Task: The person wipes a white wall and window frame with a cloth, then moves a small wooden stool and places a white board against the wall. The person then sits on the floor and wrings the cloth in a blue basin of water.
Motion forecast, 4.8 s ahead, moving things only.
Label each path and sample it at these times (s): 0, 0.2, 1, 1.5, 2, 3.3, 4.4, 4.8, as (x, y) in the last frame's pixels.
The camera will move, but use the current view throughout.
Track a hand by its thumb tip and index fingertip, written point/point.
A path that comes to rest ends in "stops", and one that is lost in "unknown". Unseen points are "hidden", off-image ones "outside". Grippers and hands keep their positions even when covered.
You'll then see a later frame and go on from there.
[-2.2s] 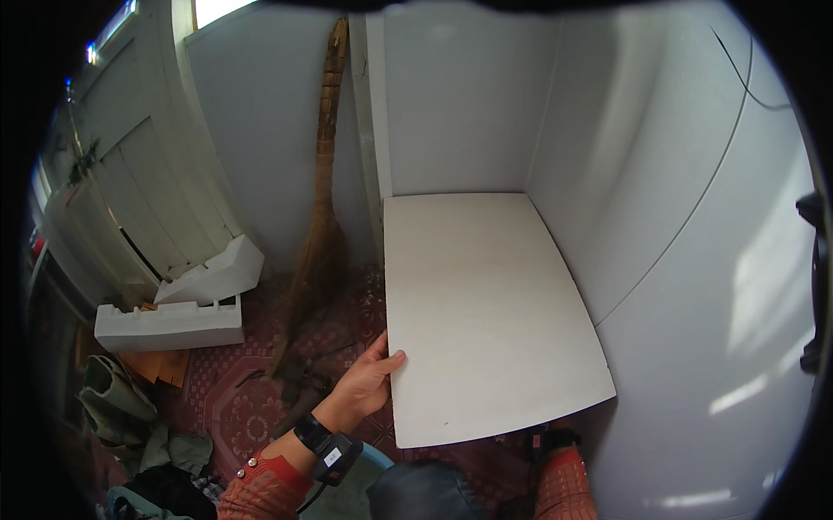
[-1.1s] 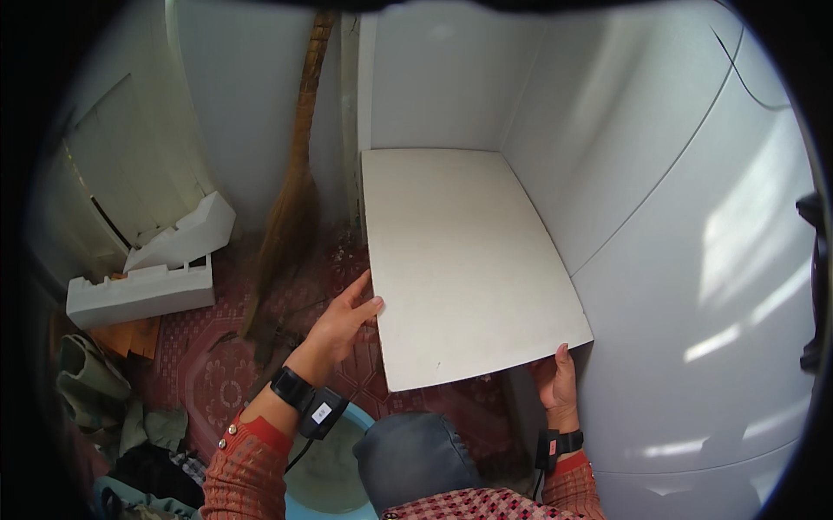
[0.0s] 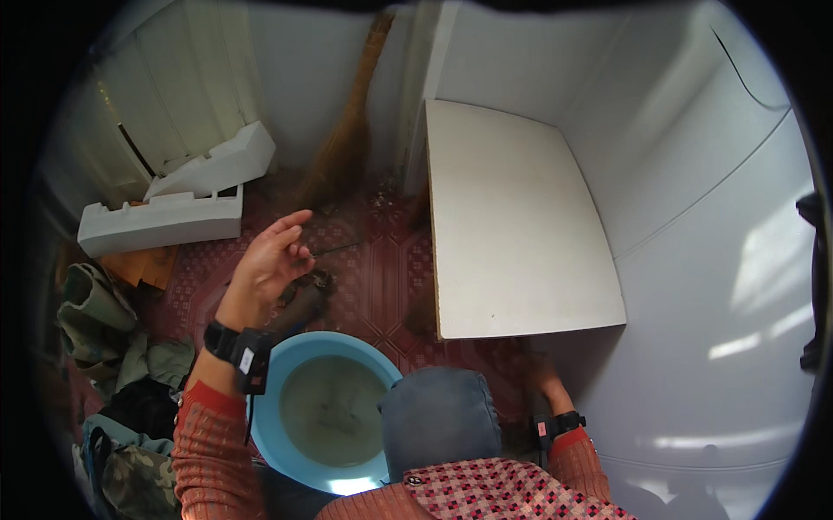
left hand: (304, 227)/(312, 215) (323, 265)/(334, 255) (428, 299)/(427, 304) (423, 300)/(421, 304) (423, 291)/(426, 296) (271, 306)/(273, 298) (302, 406)/(314, 404) (322, 398)/(341, 395)
right hand: (514, 367)/(513, 351) (548, 349)/(549, 336) (467, 344)/(451, 336) (502, 342)/(495, 347) (554, 342)/(544, 336) (526, 331)/(518, 334) (360, 400)/(388, 403) (362, 428)/(352, 391)

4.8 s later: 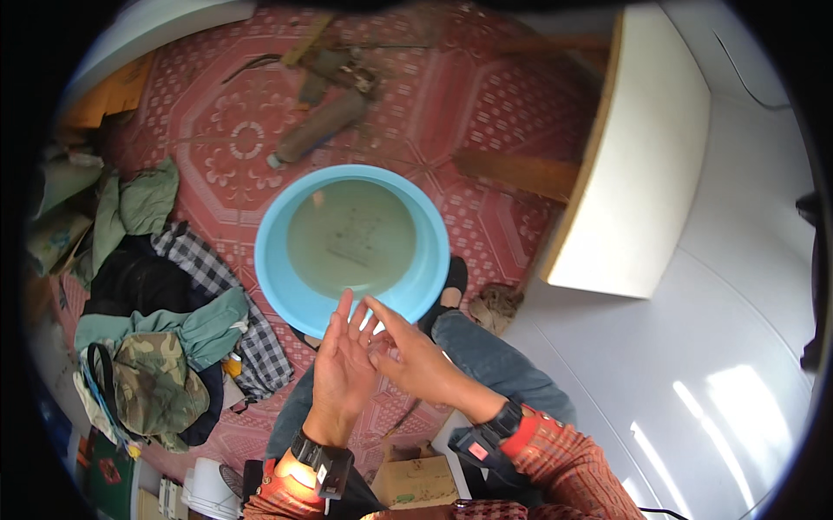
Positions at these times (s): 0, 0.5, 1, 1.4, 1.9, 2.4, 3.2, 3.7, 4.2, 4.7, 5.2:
gray-brown cleaning cloth: (495, 307) (495, 307) (498, 302) (492, 342) (369, 295) (350, 324) (329, 304) (346, 263) (349, 242) (347, 276) (346, 290)
left hand: (333, 316)/(352, 293) (387, 359)/(390, 343) (380, 395)/(386, 378) (394, 385)/(399, 364) (314, 305)/(331, 289) (337, 257)/(340, 245) (293, 298)/(295, 303) (328, 266)/(323, 248) (307, 247)/(308, 224) (328, 278)/(321, 231) (340, 291)/(341, 235)
right hand: (376, 356)/(369, 302) (468, 334)/(476, 312) (470, 313)/(475, 307) (509, 368)/(518, 347) (397, 340)/(399, 312) (358, 313)/(347, 292) (378, 301)/(368, 296) (361, 263)/(345, 240) (360, 272)/(361, 257) (357, 249)/(345, 235) (367, 285)/(362, 272)

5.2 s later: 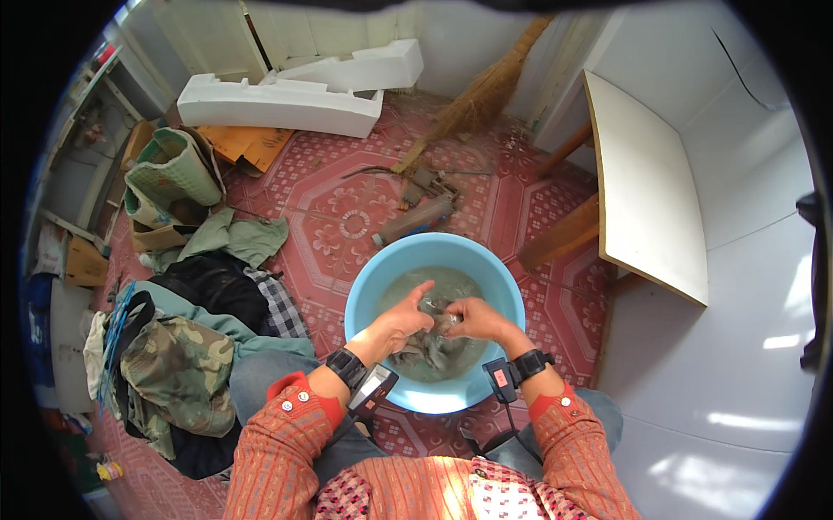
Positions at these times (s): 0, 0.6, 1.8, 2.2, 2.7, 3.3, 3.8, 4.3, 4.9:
gray-brown cleaning cloth: (432, 335) (479, 281) (421, 326) (426, 314) (426, 317) (434, 324) (431, 324) (418, 326) (421, 328)
left hand: (429, 326)/(433, 286) (453, 324)/(450, 304) (401, 296)/(425, 308) (420, 313)/(422, 299) (409, 299)/(421, 301) (428, 316)/(425, 301) (430, 331)/(422, 309) (411, 318)/(417, 305) (403, 318)/(389, 313)
right hand: (451, 336)/(447, 326) (505, 286)/(508, 267) (427, 341)/(424, 316) (422, 318)/(433, 302) (420, 328)/(424, 321) (442, 310)/(441, 306) (448, 313)/(454, 307) (420, 330)/(423, 317) (448, 341)/(447, 324)

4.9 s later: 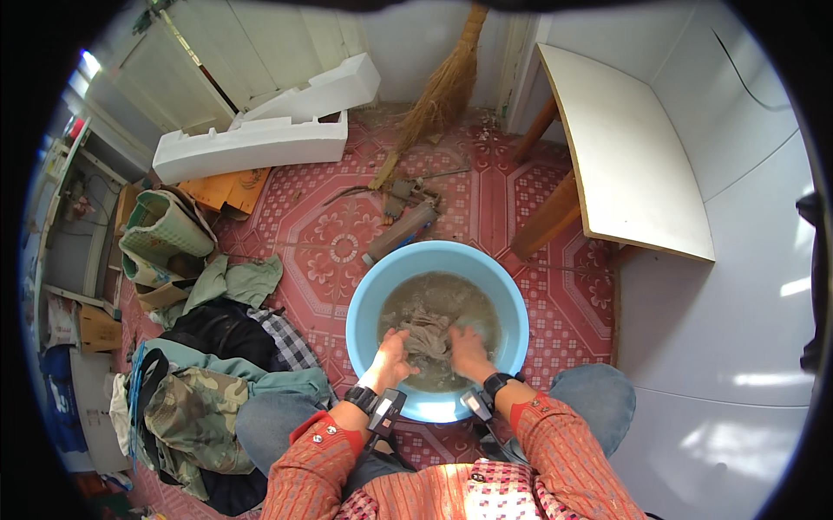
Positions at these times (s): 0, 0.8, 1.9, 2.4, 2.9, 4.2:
gray-brown cleaning cloth: (427, 338) (419, 340) (439, 334) (423, 327) (442, 345) (439, 317)
left hand: (406, 332)/(393, 329) (412, 321)/(427, 321) (428, 317)/(441, 315) (420, 321)/(429, 321) (433, 321)/(436, 321) (406, 316)/(446, 333)
right hand: (457, 346)/(453, 330) (410, 346)/(418, 330) (450, 311)/(450, 297) (421, 328)/(428, 326) (456, 305)/(454, 313) (438, 316)/(427, 303)

